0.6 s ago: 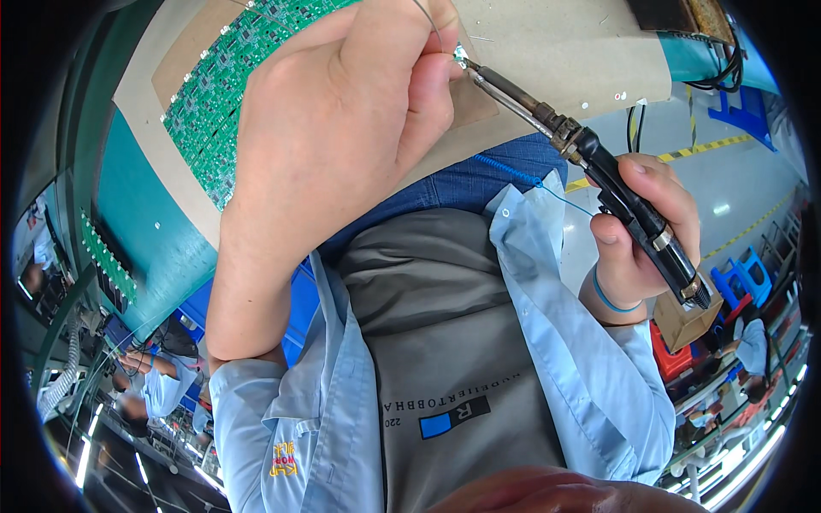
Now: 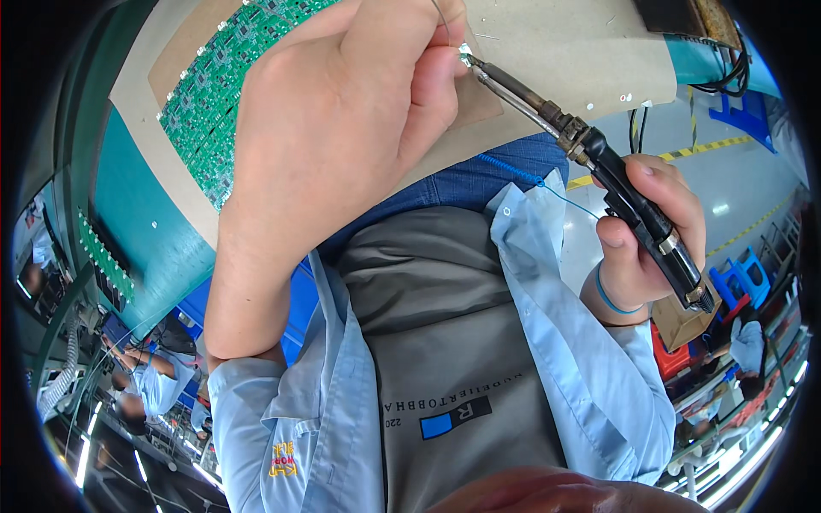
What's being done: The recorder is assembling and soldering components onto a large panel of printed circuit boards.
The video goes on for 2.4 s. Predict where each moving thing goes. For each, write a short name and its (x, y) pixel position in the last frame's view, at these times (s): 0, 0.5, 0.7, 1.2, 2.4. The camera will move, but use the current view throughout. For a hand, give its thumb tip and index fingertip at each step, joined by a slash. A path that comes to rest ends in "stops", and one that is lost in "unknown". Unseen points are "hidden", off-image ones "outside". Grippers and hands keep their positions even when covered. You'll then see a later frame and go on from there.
black soldering iron: (605, 169) (622, 168) (628, 170) (615, 194) (577, 195)
thin solder wire: (439, 12) (438, 15) (429, 15) (320, 34) (384, 44)
left hand: (425, 63)/(441, 52) (430, 54)/(442, 46) (437, 50)/(440, 47) (367, 70)/(368, 62) (376, 84)/(391, 70)
right hand: (585, 229)/(631, 166) (603, 232)/(652, 171) (608, 232)/(659, 173) (589, 254)/(644, 197) (550, 249)/(603, 192)

